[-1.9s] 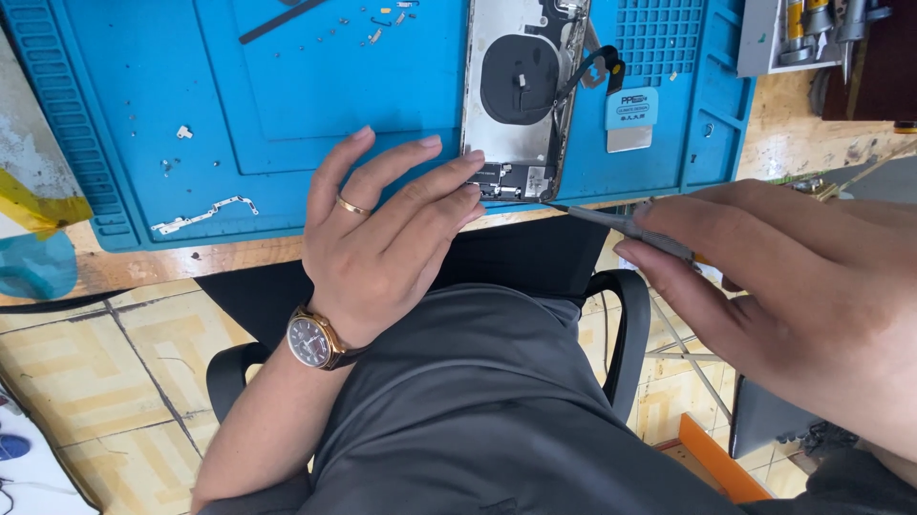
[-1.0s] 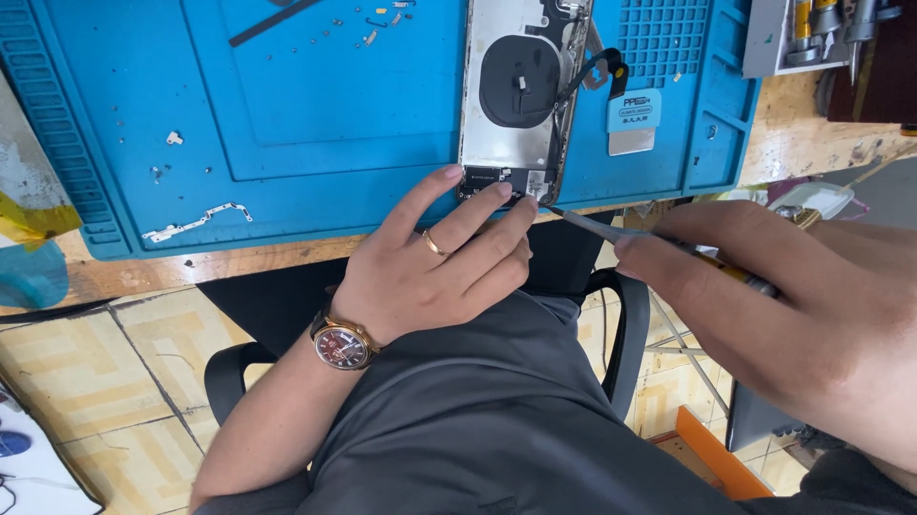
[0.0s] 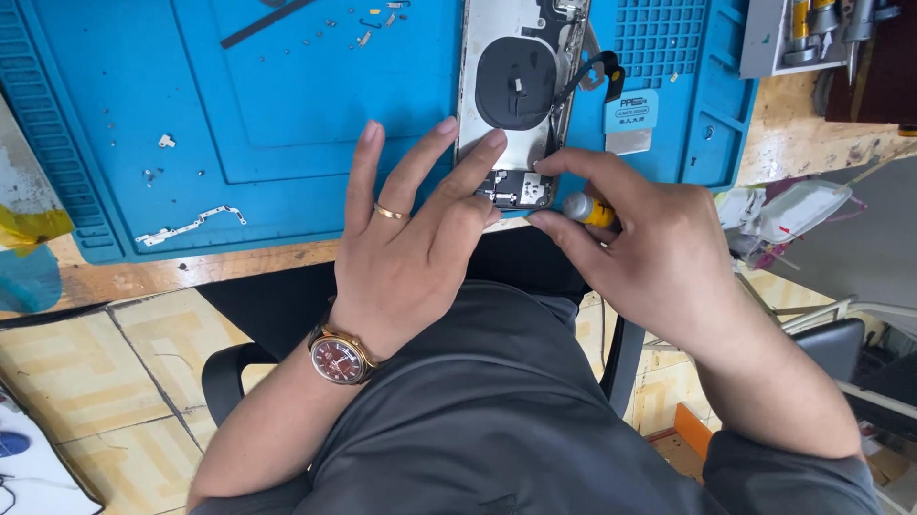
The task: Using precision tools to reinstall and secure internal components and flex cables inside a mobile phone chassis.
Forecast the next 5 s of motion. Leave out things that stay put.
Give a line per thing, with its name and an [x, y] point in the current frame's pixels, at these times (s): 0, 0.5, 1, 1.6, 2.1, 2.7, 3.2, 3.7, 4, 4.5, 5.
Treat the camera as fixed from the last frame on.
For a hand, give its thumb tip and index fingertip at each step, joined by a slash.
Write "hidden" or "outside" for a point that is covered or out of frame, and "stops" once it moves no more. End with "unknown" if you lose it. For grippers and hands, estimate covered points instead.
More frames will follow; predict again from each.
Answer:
yellow and grey precision screwdriver: [596, 213] [592, 194] [591, 197] [616, 195] [715, 153] [773, 165] [748, 171] [702, 173] [678, 184] hidden hidden
black loudspeaker module with silver plate: [527, 187] [529, 188] [521, 192] [517, 200] [650, 163] [760, 163] [717, 159] [650, 163] [638, 175] stops
left hand: [496, 195]/[476, 223] [504, 221]/[484, 238] [488, 207]/[474, 220] [487, 212]/[471, 218] [495, 210]/[474, 222] [495, 213]/[478, 227] [280, 214]/[271, 205] [318, 191]/[300, 202] [129, 217]/[113, 204] [156, 179]/[151, 206] [97, 269]/[64, 253]
right hand: [539, 228]/[542, 173] [537, 221]/[546, 174] [542, 222]/[551, 207] [550, 195]/[551, 192] [666, 164]/[648, 173] [739, 194]/[710, 191] [714, 179]/[692, 161] [666, 172]/[658, 175] [650, 184]/[634, 184] [648, 186]/[633, 189] [645, 187]/[636, 193]

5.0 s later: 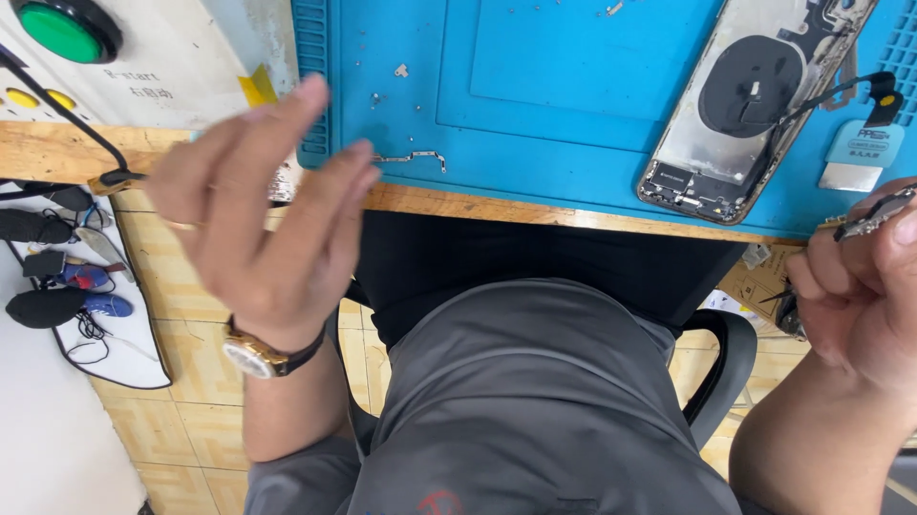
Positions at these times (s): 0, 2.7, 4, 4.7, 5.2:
yellow and grey precision screwdriver: hidden hidden [850, 234] [855, 212] [898, 229]
black loudspeaker module with silver plate: [874, 215] outside stops
black rectangular Taptic Engine module: [671, 176] [671, 176] [698, 178] [706, 178] hidden
left hand: [384, 162]/[367, 140] [320, 224]/[330, 181] [747, 157]/[738, 160] [742, 157]/[734, 158] [630, 72]/[635, 65]

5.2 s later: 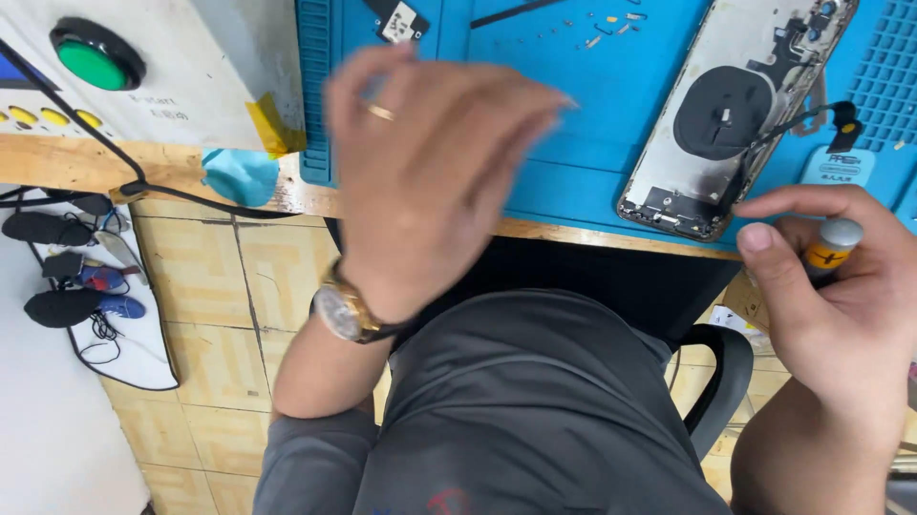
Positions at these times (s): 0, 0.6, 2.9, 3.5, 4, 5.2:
yellow and grey precision screwdriver: [828, 252] [796, 258] hidden hidden hidden hidden
light blue pry tool with metal blade: [838, 169] [838, 169] [838, 169] [804, 225] [674, 230] [663, 259]
left hand: [551, 107]/[553, 100] outside [651, 199]/[672, 187] [664, 182]/[672, 179] [662, 156]/[665, 156] [671, 147]/[668, 133]
right hand: [744, 222]/[745, 212] [725, 228]/[720, 222] outside [807, 235]/[861, 203] [691, 231]/[716, 197] [678, 256]/[679, 233]

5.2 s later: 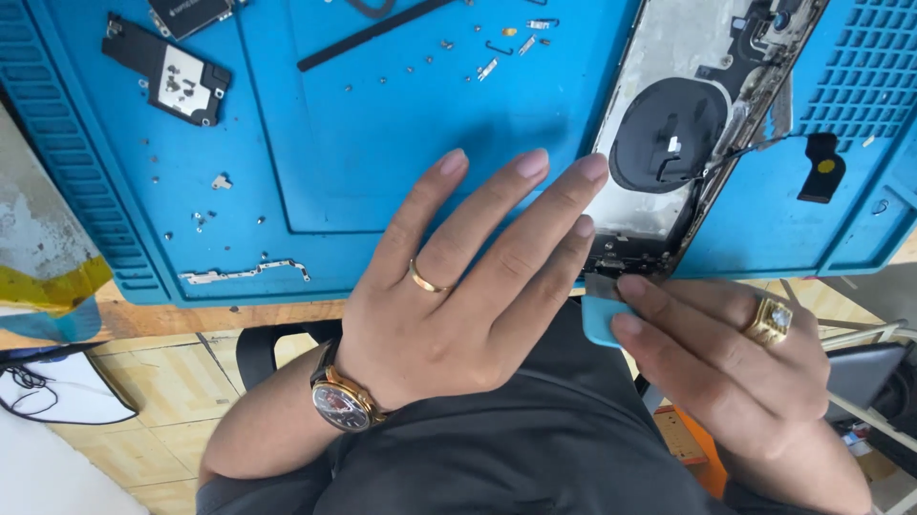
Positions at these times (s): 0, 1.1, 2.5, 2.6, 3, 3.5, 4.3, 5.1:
light blue pry tool with metal blade: [605, 312] [618, 276] [591, 311] [589, 311] [587, 308] [647, 295] [610, 301] [641, 290]
left hand: [599, 242]/[594, 217] [606, 221]/[597, 204] [602, 231]/[601, 207] [602, 231]/[603, 209] [606, 232]/[609, 210] [607, 228]/[606, 211] stops
right hand: [621, 342]/[619, 321] [649, 311]/[647, 269] [609, 341]/[604, 318] [602, 338]/[597, 320] [595, 340]/[587, 326] [668, 309]/[668, 281] [640, 338]/[619, 300] [666, 313]/[665, 276]

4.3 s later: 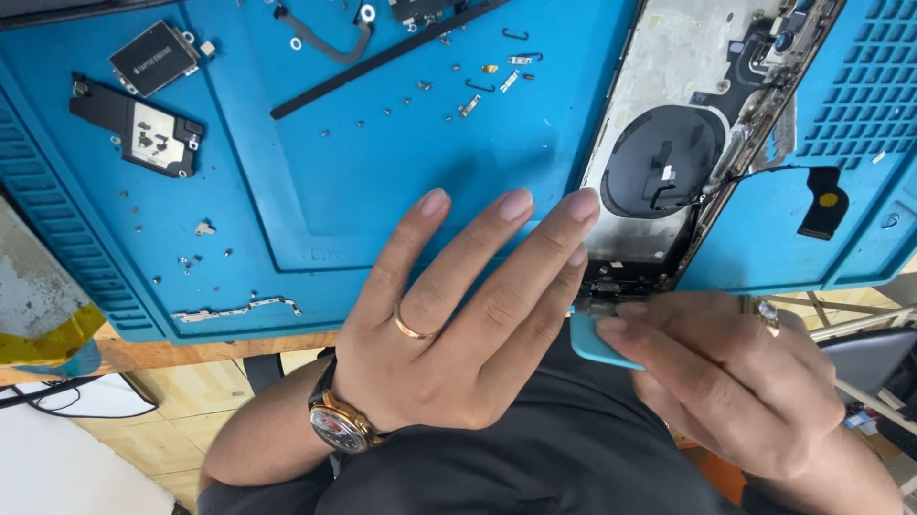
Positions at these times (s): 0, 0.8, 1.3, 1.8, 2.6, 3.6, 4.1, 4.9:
light blue pry tool with metal blade: [599, 335] [632, 322] [606, 326] [584, 339] [616, 328] [594, 332] [590, 331] [593, 343]
right hand: [630, 373]/[608, 334] [657, 346]/[656, 308] [632, 351]/[623, 316] [602, 370]/[588, 355] [637, 365]/[644, 330] [624, 366]/[610, 328] [634, 358]/[611, 331] [613, 367]/[613, 351]

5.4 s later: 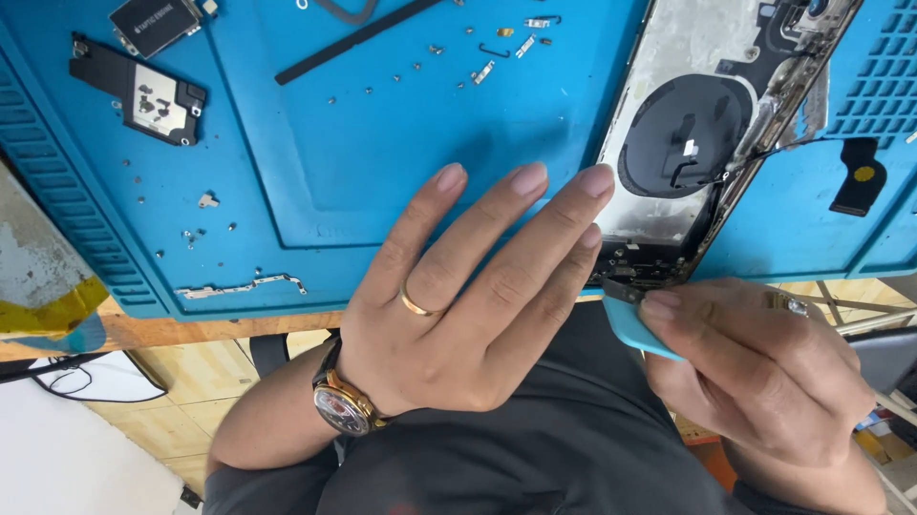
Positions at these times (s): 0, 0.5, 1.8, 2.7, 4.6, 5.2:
light blue pry tool with metal blade: [632, 320] [668, 374] [900, 294] [887, 280] hidden hidden
black flex cable with yellow dot: [855, 145] [855, 145] [852, 243] [871, 228] outside outside
left hand: [601, 249]/[602, 222] [598, 243]/[596, 234] [594, 245]/[619, 225] [600, 246]/[615, 224] [590, 381]/[655, 363] [607, 390]/[636, 380]
right hand: [647, 356]/[663, 316] [698, 396]/[687, 352] [802, 216]/[788, 195] [790, 193]/[775, 190] unknown

